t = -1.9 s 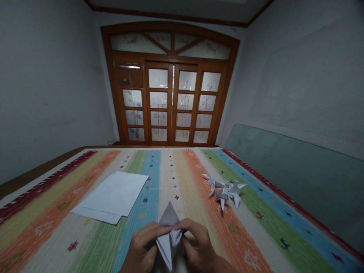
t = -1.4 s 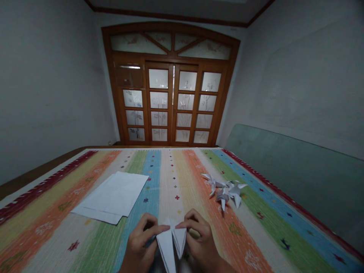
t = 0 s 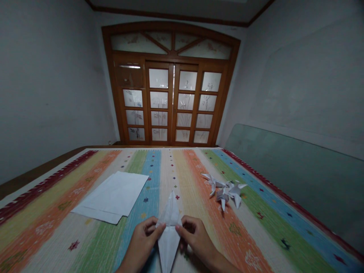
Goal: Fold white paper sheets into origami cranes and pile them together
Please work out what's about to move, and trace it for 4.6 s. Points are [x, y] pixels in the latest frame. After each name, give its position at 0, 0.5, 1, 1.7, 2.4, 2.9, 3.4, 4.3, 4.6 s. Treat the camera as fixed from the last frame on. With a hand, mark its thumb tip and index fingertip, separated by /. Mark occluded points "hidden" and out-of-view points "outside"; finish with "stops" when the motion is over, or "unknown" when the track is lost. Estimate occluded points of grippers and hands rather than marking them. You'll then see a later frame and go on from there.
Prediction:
folded white origami paper: [170, 231] [170, 227] [171, 233] [175, 243] [172, 240] [174, 242] stops
left hand: [168, 223]/[165, 231] [168, 224]/[157, 220] [168, 231]/[165, 225] [165, 242]/[170, 233] [159, 233]/[166, 236] [162, 236]/[169, 239] [161, 236]/[169, 240] [162, 241]/[179, 230] [165, 236]/[177, 232]
right hand: [174, 225]/[179, 234] [173, 227]/[174, 235] [182, 219]/[184, 200] [182, 232]/[176, 231] [181, 236]/[175, 240] [183, 241]/[172, 235] [183, 238]/[175, 237] [183, 237]/[178, 239] [186, 239]/[179, 242]

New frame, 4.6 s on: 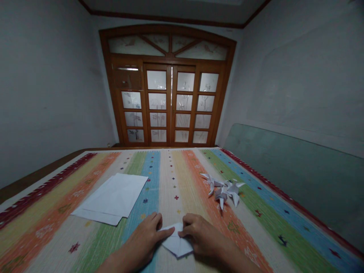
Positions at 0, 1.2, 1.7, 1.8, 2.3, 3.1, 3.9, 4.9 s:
folded white origami paper: [176, 241] [170, 235] [172, 239] [172, 239] [171, 239] [175, 241] [176, 245] [180, 240]
left hand: [165, 236]/[176, 232] [156, 238]/[156, 239] [157, 238]/[156, 240] [157, 239]/[156, 239] [158, 238]/[155, 239] [161, 248]/[173, 239] [158, 255]/[177, 238] [173, 264]/[186, 248]
right hand: [186, 239]/[179, 242] [173, 251]/[174, 244] [179, 242]/[176, 242] [179, 242]/[176, 242] [179, 240]/[178, 238] [179, 239]/[178, 237] [181, 241]/[177, 241] [191, 262]/[191, 239]

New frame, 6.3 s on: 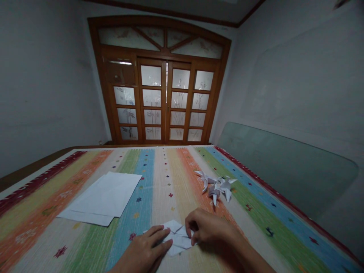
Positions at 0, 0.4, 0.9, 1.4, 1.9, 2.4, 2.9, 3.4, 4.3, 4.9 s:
folded white origami paper: [176, 237] [178, 237] [178, 237] [174, 239] [171, 240] [168, 239] [166, 234] [167, 237] [167, 242] [166, 242]
left hand: [161, 250]/[173, 244] [160, 250]/[173, 244] [164, 247]/[173, 244] [165, 246]/[173, 242] [160, 246]/[172, 237] [160, 244]/[172, 227] [157, 232]/[164, 225] [159, 240]/[164, 232] [157, 233]/[163, 230] [157, 233]/[169, 229]
right hand: [193, 248]/[189, 241] [200, 243]/[197, 244] [199, 249]/[200, 239] [178, 256]/[172, 232] [177, 241]/[172, 236] [176, 233]/[172, 232] [175, 240]/[168, 229] [173, 234]/[174, 238] [175, 233]/[166, 228] [175, 234]/[168, 237]

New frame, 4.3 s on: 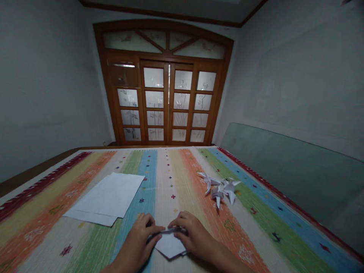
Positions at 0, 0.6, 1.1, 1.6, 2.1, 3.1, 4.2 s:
folded white origami paper: [169, 243] [169, 244] [168, 245] [162, 242] [163, 240] [170, 243] [172, 245]
left hand: [160, 234]/[166, 232] [160, 234]/[172, 230] [151, 243]/[165, 231] [154, 251]/[166, 231] [155, 237]/[158, 242] [158, 248]/[169, 239] [156, 246]/[171, 240]
right hand: [177, 235]/[168, 230] [178, 236]/[171, 239] [183, 245]/[171, 241] [167, 270]/[166, 252] [171, 249]/[165, 246] [177, 245]/[168, 235] unknown

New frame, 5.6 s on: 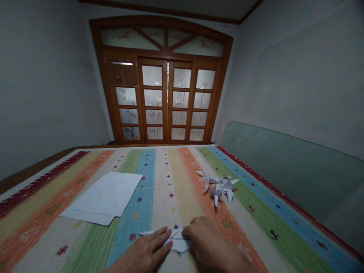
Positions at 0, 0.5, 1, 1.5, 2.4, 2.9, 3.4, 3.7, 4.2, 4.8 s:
folded white origami paper: [176, 241] [174, 242] [169, 243] [167, 246] [170, 230] [163, 219] [163, 219] [161, 236] [164, 226] [166, 224]
left hand: [161, 252]/[173, 245] [168, 244]/[174, 246] [165, 238]/[170, 241] [165, 239]/[167, 242] [165, 227]/[164, 235] [164, 222]/[159, 226] [165, 231]/[163, 231] [160, 244]/[159, 237] [169, 228]/[167, 233] [165, 227]/[162, 225]
right hand: [193, 244]/[186, 245] [173, 259]/[172, 237] [174, 246]/[171, 245] [172, 242]/[169, 240] [178, 220]/[174, 215] [165, 225]/[171, 225] [173, 231]/[168, 232] [174, 234]/[169, 233] [165, 227]/[167, 229] [167, 223]/[168, 222]

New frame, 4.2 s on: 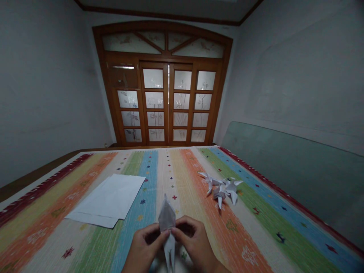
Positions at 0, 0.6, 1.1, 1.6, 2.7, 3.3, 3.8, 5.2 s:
folded white origami paper: [168, 229] [170, 227] [169, 232] [170, 231] [169, 230] [168, 238] stops
left hand: [173, 231]/[171, 236] [169, 230]/[166, 228] [167, 232]/[168, 239] [170, 233]/[169, 228] [169, 232]/[169, 232] [166, 244]/[165, 247] [172, 243]/[168, 244] [162, 245]/[171, 243]
right hand: [169, 229]/[171, 232] [171, 226]/[172, 224] [174, 230]/[168, 236] [168, 235]/[169, 231] [170, 235]/[167, 231] [171, 245]/[168, 246] [175, 243]/[165, 249] [179, 241]/[170, 244]

